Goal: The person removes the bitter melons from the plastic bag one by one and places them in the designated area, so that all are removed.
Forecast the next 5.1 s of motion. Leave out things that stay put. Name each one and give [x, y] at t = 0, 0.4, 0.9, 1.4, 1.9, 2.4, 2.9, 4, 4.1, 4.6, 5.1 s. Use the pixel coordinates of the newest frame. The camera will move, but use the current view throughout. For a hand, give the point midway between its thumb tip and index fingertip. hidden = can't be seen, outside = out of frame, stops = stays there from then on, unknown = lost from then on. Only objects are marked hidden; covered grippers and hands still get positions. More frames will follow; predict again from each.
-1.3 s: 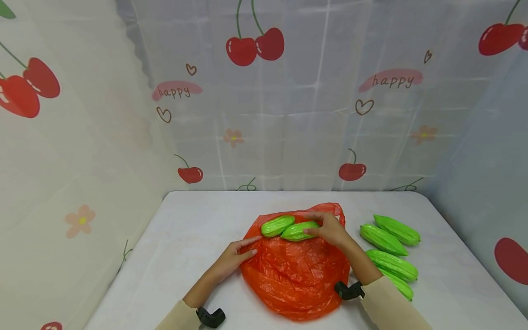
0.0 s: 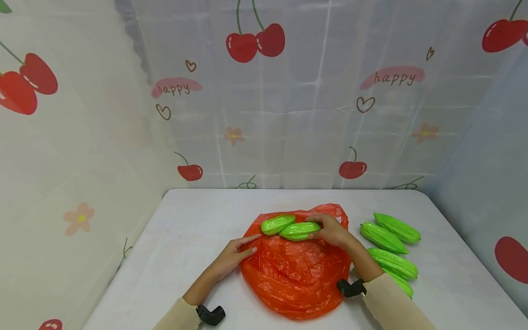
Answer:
green bitter melon: [300, 230] [302, 231] [304, 230] [308, 231] [316, 225] [328, 218] [335, 215] [353, 208] [355, 207] [363, 203] [368, 202]
right hand: [309, 229] [309, 226] [313, 227] [317, 229] [325, 224] [339, 218] [345, 215] [364, 208] [367, 208] [375, 205] [380, 204]

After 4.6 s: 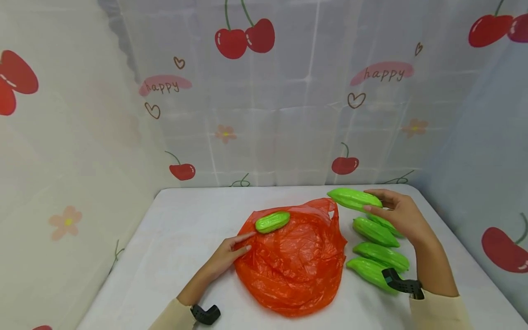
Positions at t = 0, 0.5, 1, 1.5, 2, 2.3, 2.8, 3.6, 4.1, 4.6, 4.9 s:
green bitter melon: [355, 199] [360, 198] [368, 200] [382, 205] [395, 212] [401, 215] [412, 225] [420, 241] [425, 246] [427, 251] [426, 252]
right hand: [367, 200] [372, 199] [381, 202] [396, 207] [407, 213] [413, 217] [422, 225] [432, 240] [436, 244] [439, 248] [436, 249]

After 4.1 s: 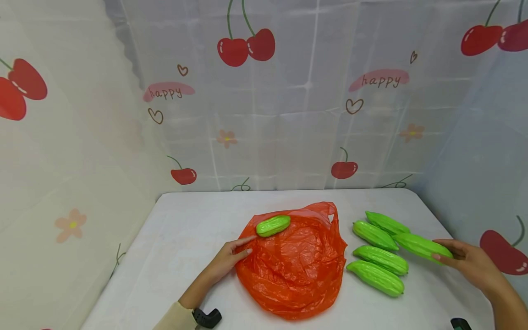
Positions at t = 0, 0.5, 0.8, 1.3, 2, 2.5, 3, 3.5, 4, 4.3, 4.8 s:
green bitter melon: [423, 247] [426, 252] [425, 253] [424, 256] stops
right hand: [435, 247] [438, 250] [435, 251] [435, 255] [439, 253] [442, 243] [412, 237] [373, 234] [338, 235] [323, 230] [306, 215]

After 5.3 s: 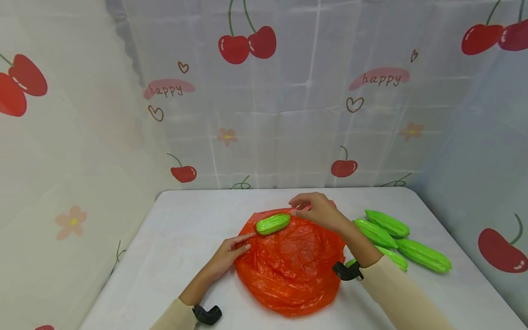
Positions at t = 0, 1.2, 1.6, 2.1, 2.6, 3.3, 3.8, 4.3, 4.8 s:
green bitter melon: [273, 224] [273, 224] [272, 224] [271, 225] [271, 225] [272, 227] [275, 222] [281, 220] [284, 219]
right hand: [293, 210] [283, 216] [282, 219] [280, 223] [279, 225] [281, 228] [283, 224] [290, 223] [295, 222]

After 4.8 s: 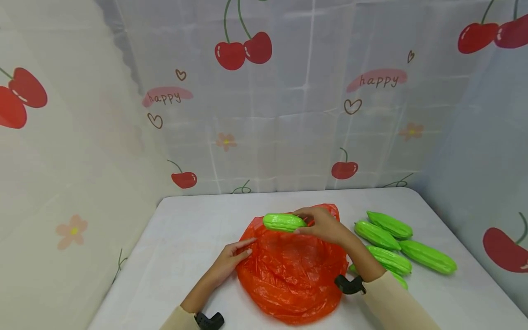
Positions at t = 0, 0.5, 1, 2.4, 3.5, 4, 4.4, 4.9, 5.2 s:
green bitter melon: [285, 223] [286, 224] [291, 226] [312, 238] [339, 249] [350, 256] [356, 268] [364, 280] [371, 285]
right hand: [295, 225] [297, 227] [301, 228] [324, 240] [351, 251] [362, 256] [369, 268] [378, 280] [384, 285]

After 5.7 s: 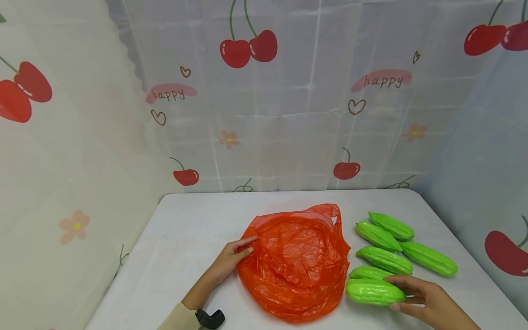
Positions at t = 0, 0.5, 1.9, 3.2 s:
left hand: [258, 243] [258, 244] [259, 244] [244, 238]
right hand: [389, 293] [391, 296] [389, 297] [399, 267]

